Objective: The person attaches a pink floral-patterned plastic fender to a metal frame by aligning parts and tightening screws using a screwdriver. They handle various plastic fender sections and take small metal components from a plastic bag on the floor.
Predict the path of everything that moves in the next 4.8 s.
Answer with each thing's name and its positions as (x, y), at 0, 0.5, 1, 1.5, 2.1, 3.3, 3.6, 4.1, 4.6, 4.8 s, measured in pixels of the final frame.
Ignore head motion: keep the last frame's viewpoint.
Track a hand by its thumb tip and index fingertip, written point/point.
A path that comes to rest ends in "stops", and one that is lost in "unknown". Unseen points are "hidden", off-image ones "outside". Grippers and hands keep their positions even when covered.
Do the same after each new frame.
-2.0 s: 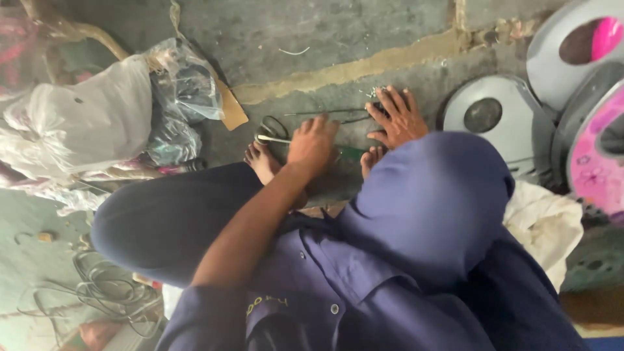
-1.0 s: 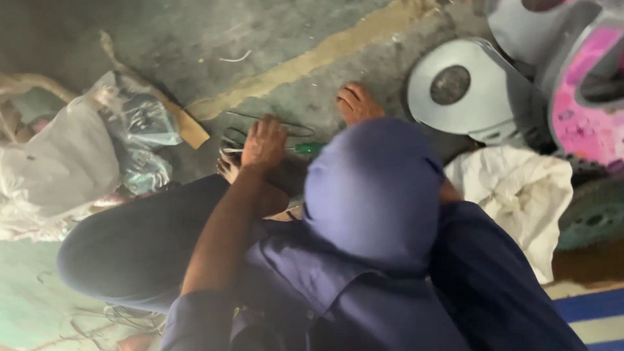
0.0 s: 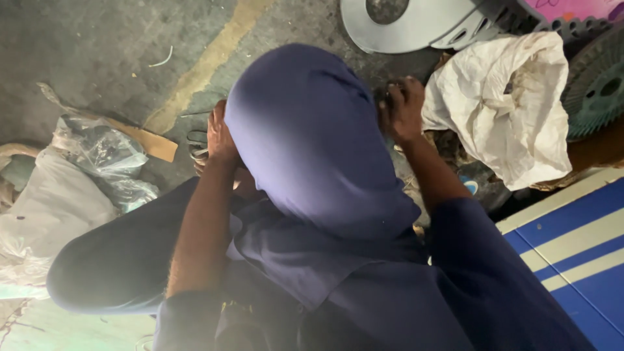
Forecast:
clear plastic parts bag: (102, 148) (102, 148) (102, 148) (102, 148) (127, 140) outside (139, 69) (168, 52) (128, 46) (157, 66)
left hand: (249, 122)/(242, 101) (239, 116)/(232, 99) (236, 127)/(225, 108) (47, 213)/(54, 207) (148, 152)/(109, 171) outside (23, 111)/(67, 106) (120, 82)/(96, 69) (101, 64)/(119, 76) (58, 68)/(99, 78)
right hand: (384, 103)/(395, 86) (405, 115)/(420, 92) (390, 94)/(386, 79) (360, 71)/(355, 58) (268, 109)/(261, 93) (107, 157)/(52, 91) (120, 43)/(117, 41) (166, 45)/(166, 41) (158, 73)/(145, 52) (154, 70)/(139, 26)

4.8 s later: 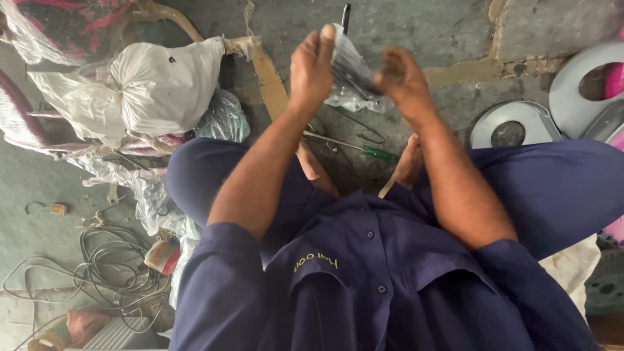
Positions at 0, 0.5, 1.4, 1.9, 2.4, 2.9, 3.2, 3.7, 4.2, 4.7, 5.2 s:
clear plastic parts bag: (349, 76) (369, 80) (357, 70) (386, 97) (365, 93) (394, 90) (367, 84) (370, 97) (372, 98) (381, 102) (388, 96)
left hand: (330, 31)/(329, 53) (371, 91)/(347, 68) (364, 75)/(353, 84) (377, 111)/(370, 112) (350, 92)/(342, 98) (385, 79)/(383, 72) (340, 47)/(337, 45) (385, 69)/(375, 76) (375, 67)/(370, 67) (354, 62)/(334, 61) (354, 64)/(351, 62)
right hand: (373, 82)/(383, 55) (378, 72)/(389, 65) (364, 93)/(370, 94) (430, 75)/(433, 72) (382, 98)/(386, 86) (363, 125)/(367, 125) (372, 129)/(377, 130) (370, 107)/(376, 97) (370, 104)/(373, 95) (390, 88)/(390, 84) (415, 73)/(412, 78)

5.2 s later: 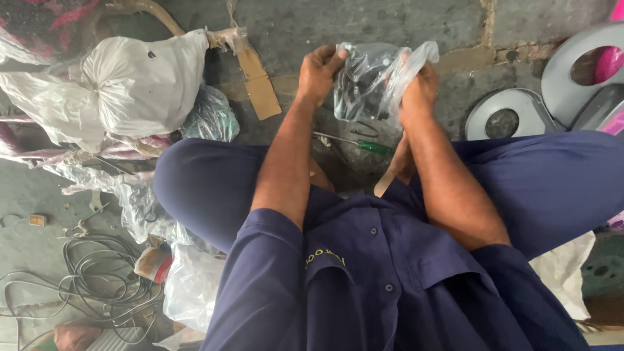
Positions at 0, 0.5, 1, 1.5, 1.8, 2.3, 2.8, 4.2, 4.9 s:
clear plastic parts bag: (378, 83) (361, 77) (359, 68) (316, 71) (366, 58) (339, 46) (320, 61) (375, 64) (362, 51)
black brake caliper: hidden (402, 85) (401, 102) (398, 85) (397, 73) (356, 93) (367, 76) (378, 106) hidden
left hand: (341, 51)/(337, 48) (343, 75)/(328, 58) (322, 80)/(310, 73) (333, 61)/(332, 51) (355, 50)/(354, 35) (358, 61)/(355, 31) (356, 65)/(351, 68) (377, 26)/(367, 22) (338, 0)/(339, 1)
right hand: (405, 58)/(402, 63) (416, 63)/(410, 64) (402, 76)/(401, 78) (344, 88)/(343, 88) (399, 60)/(400, 58) (385, 61)/(380, 52) (361, 94)/(359, 71) (384, 87)/(386, 80) (357, 54)/(357, 30)

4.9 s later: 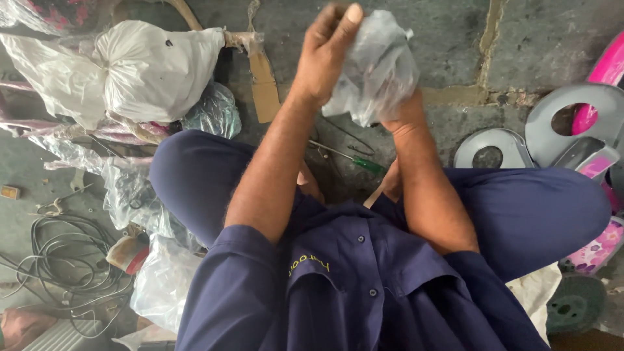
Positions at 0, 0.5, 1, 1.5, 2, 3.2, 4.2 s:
clear plastic parts bag: (373, 68) (365, 90) (356, 80) (348, 89) (343, 84) (402, 56) (365, 36)
black brake lever: hidden hidden (382, 75) (367, 100) (383, 99) hidden (326, 68)
left hand: (362, 19)/(361, 21) (370, 59)/(367, 51) (339, 32)/(334, 31) (342, 39)/(337, 36) (336, 48)/(331, 45) (366, 44)/(341, 6) (321, 21)/(323, 19)
right hand: (368, 71)/(371, 50) (371, 83)/(378, 67) (378, 90)/(382, 77) (369, 112)/(368, 93) (380, 106)/(380, 90) (395, 74)/(392, 66) (440, 80)/(434, 82)

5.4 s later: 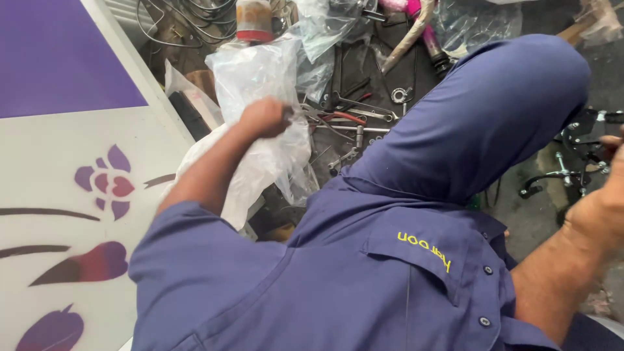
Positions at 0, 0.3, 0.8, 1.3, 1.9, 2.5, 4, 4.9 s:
clear plastic parts bag: (278, 141) (284, 142) (292, 90) stops
blue-printed plastic bag: (478, 24) (478, 24) (478, 24) (478, 24) (511, 27) outside (607, 188) outside
left hand: (290, 123)/(292, 114) (298, 161)/(295, 127) (431, 21)/outside (480, 32)/(495, 2) (519, 28)/(517, 23) outside outside outside
right hand: outside/(610, 139) (595, 128)/(611, 117) (620, 168)/outside (601, 188)/(620, 172) (594, 185)/(615, 172) outside outside outside

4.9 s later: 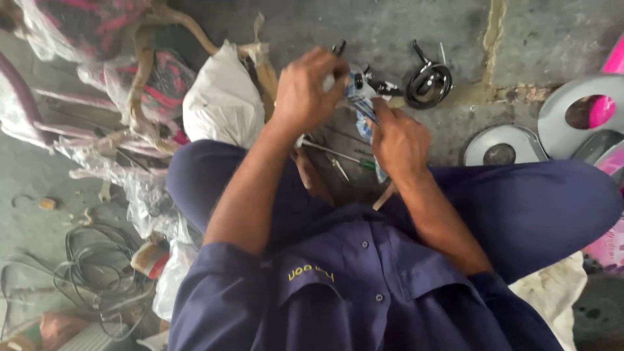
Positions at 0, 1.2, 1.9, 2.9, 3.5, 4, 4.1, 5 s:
blue-printed plastic bag: (364, 112) (363, 113) (378, 116) (367, 108) (356, 99) (356, 108) (358, 110) (409, 99)
black metal crank arm: hidden hidden hidden (372, 83) (448, 92) (399, 102) (390, 132) (390, 132)
small white plastic wrapper: (327, 86) (292, 104) (298, 97) (328, 126) (319, 131) (316, 135) (317, 138) (303, 116)
left hand: (345, 80)/(343, 70) (346, 80)/(335, 69) (271, 54)/(271, 49) (357, 85)/(349, 84) (351, 68)/(343, 66) (353, 81)/(345, 77) (354, 83)/(348, 79) (332, 55)/(315, 66)
right hand: (373, 125)/(376, 101) (371, 121)/(371, 105) (379, 110)/(386, 98) (358, 112)/(368, 91) (477, 107)/(465, 92) (391, 94)/(401, 93) (400, 80)/(406, 73) (467, 75)/(454, 68)

